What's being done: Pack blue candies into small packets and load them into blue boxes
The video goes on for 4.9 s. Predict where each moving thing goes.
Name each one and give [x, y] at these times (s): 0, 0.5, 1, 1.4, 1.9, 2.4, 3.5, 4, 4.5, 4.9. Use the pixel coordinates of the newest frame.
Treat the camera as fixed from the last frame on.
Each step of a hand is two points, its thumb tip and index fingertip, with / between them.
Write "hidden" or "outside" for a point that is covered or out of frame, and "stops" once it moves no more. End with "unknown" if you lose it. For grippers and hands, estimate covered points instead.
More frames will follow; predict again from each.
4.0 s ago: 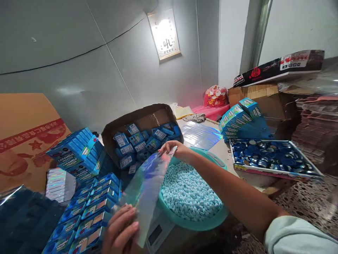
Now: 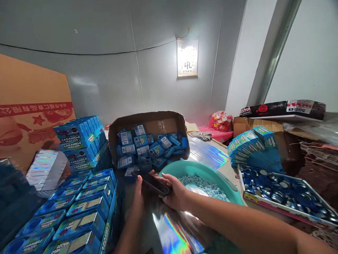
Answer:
black smartphone: [153, 183] [149, 187] [148, 188] [147, 192] [147, 194] [156, 198] [159, 202] stops
left hand: [144, 174]/[150, 169] [145, 176]/[151, 172] [143, 177]/[150, 172] [127, 175]/[138, 173] [124, 178]/[140, 170] [137, 176]/[147, 168] [141, 176]/[151, 169] unknown
right hand: [162, 175]/[155, 177] [159, 194]/[152, 177] [159, 195]/[153, 177] [158, 200]/[150, 177] [158, 197]/[150, 179] [158, 180]/[157, 174] [158, 180]/[159, 181] [157, 187]/[155, 173] [159, 181]/[155, 174] [161, 177]/[155, 174]

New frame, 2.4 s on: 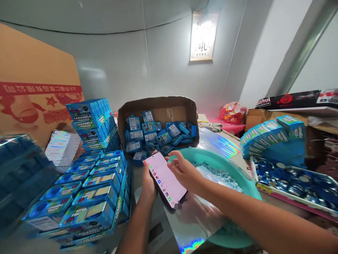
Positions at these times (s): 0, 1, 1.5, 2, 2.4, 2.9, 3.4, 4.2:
right hand: [167, 163]/[166, 157] [168, 163]/[169, 164] [166, 169]/[164, 157] stops

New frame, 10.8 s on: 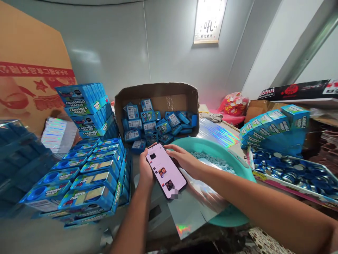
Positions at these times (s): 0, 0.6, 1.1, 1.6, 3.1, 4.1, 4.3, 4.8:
black smartphone: [165, 171] [166, 172] [169, 171] [165, 172] [166, 171] [160, 167] stops
right hand: [164, 151]/[162, 149] [164, 152]/[162, 150] [164, 156]/[161, 152] [163, 154]/[159, 150] [166, 174]/[160, 149] [176, 188]/[159, 148] [168, 175]/[159, 149] [173, 183]/[156, 152]

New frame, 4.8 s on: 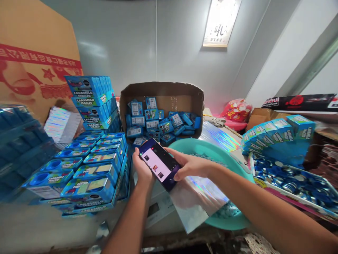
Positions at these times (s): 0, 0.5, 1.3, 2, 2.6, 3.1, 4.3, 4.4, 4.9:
black smartphone: [161, 164] [164, 168] stops
left hand: [139, 146]/[149, 140] [145, 146]/[154, 141] [151, 149]/[156, 141] [147, 146]/[157, 141] [151, 146]/[157, 140] [159, 152]/[159, 141] [152, 146]/[156, 139] [150, 146]/[156, 139] [154, 148]/[155, 139]
right hand: [175, 181]/[159, 149] [165, 153]/[164, 157] [171, 165]/[164, 156] [168, 161]/[167, 156] [166, 157]/[168, 157] [167, 152]/[164, 157] [167, 151]/[159, 156] stops

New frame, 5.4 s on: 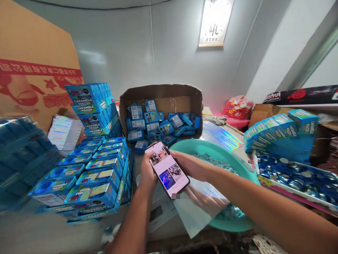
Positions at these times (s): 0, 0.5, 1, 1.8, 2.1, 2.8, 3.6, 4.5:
left hand: [155, 152]/[156, 142] [151, 149]/[156, 142] [148, 146]/[155, 142] stops

